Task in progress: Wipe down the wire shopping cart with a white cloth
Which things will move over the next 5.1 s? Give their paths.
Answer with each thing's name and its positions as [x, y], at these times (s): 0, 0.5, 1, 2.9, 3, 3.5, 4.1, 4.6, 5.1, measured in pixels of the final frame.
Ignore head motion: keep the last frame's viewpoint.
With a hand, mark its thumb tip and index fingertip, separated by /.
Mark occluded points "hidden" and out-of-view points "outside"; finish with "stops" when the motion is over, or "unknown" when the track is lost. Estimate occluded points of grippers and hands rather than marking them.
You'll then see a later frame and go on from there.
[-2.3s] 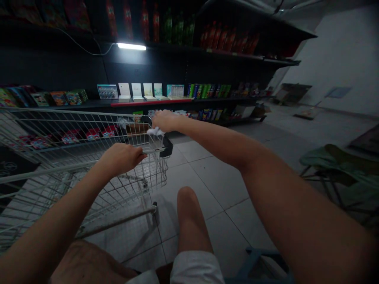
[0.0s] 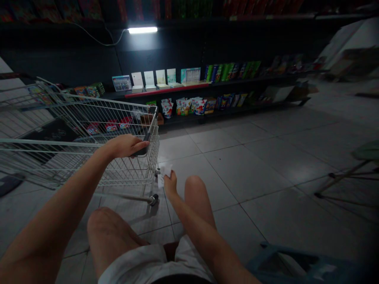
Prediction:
white cloth: hidden [153, 152] [155, 144] [154, 160] [147, 169] [152, 165] [157, 154] [147, 160] [136, 143]
left hand: [149, 143]/[137, 153] [148, 144]/[136, 154] [145, 147]/[133, 157] [143, 145]/[142, 147] [142, 147]/[141, 148] [138, 154]/[136, 154] [138, 160]/[135, 159] [138, 162]/[136, 161] [138, 165]/[136, 165]

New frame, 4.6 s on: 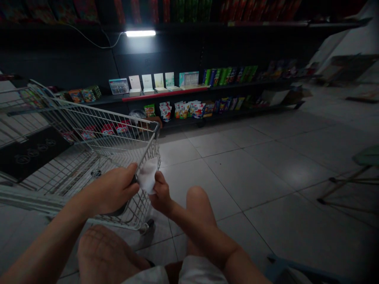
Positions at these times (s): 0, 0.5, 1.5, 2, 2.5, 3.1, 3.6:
wire shopping cart: [83, 158] [80, 161] [81, 162] [85, 161] [88, 157] [101, 156] [103, 156]
white cloth: [147, 177] [135, 158] [154, 133] [152, 135] [155, 173] [143, 196] [155, 201]
left hand: [138, 184]/[135, 181] [137, 188]/[135, 187] [111, 216]/[125, 205] [88, 203]/[99, 192] [150, 162]/[143, 171] [149, 163]/[144, 167] [148, 163]/[146, 167]
right hand: [150, 182]/[143, 177] [145, 155]/[143, 158] [161, 135]/[161, 142] [164, 137]/[161, 140] [157, 178]/[151, 173] [146, 199]/[141, 197] [163, 192]/[160, 194]

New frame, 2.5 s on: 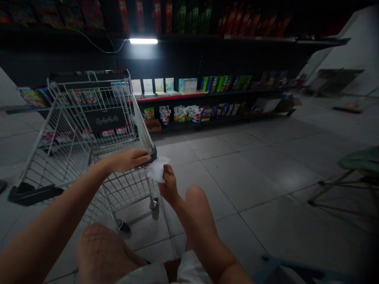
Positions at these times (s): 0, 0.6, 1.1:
wire shopping cart: [98, 150] [110, 149] [111, 150]
white cloth: [157, 169] [144, 193] [154, 198]
right hand: [159, 173]/[152, 169] [146, 195]/[142, 193] [162, 189]/[160, 191]

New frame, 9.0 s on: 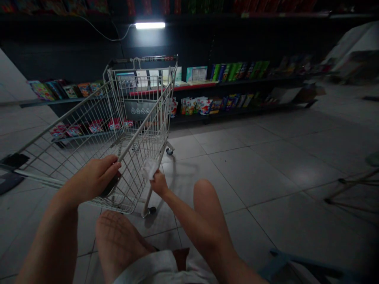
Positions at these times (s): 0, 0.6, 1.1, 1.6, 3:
wire shopping cart: [115, 138] [111, 137] [112, 139] [120, 141] [125, 144]
white cloth: [150, 168] [126, 137] [147, 109] [145, 126] hidden
left hand: [124, 165]/[115, 175] [123, 171]/[115, 177] [114, 174]/[105, 181] [110, 157]/[103, 167] [105, 159]/[99, 167]
right hand: [150, 172]/[146, 163] [135, 139]/[129, 139] [153, 114]/[147, 113] [142, 141]/[137, 132] unknown

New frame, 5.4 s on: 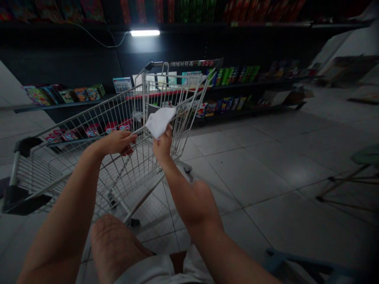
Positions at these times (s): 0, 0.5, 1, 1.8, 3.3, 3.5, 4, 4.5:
wire shopping cart: [123, 140] [119, 147] [123, 147] [123, 147] [124, 147] [123, 146] [122, 150] [112, 159]
white cloth: [160, 121] [172, 123] [154, 152] [168, 138] [168, 148] [181, 113] [170, 109] hidden
left hand: [137, 138]/[134, 145] [131, 142]/[127, 150] [130, 149]/[129, 140] [145, 143]/[142, 132] [144, 132]/[144, 138] [143, 133]/[142, 141] [144, 146]/[137, 144] [63, 183]/[49, 160]
right hand: [154, 140]/[152, 130] [166, 137]/[163, 129] [156, 163]/[151, 157] [165, 142]/[162, 133] [170, 146]/[171, 137] [175, 128]/[176, 114] [179, 114]/[170, 110] unknown

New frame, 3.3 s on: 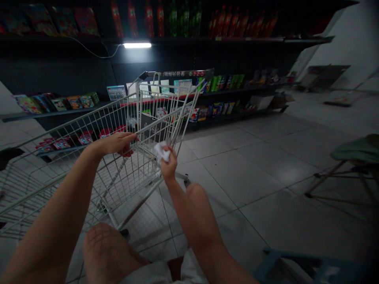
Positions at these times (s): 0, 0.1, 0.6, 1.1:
wire shopping cart: [118, 151] [118, 151] [116, 155] [107, 164]
white cloth: [162, 151] [172, 118] [162, 115] hidden
left hand: [137, 136]/[138, 142] [137, 138]/[136, 145] [138, 150]/[131, 148] [57, 189]/[43, 167]
right hand: [164, 150]/[164, 141] [168, 133]/[167, 119] [170, 119]/[162, 116] unknown

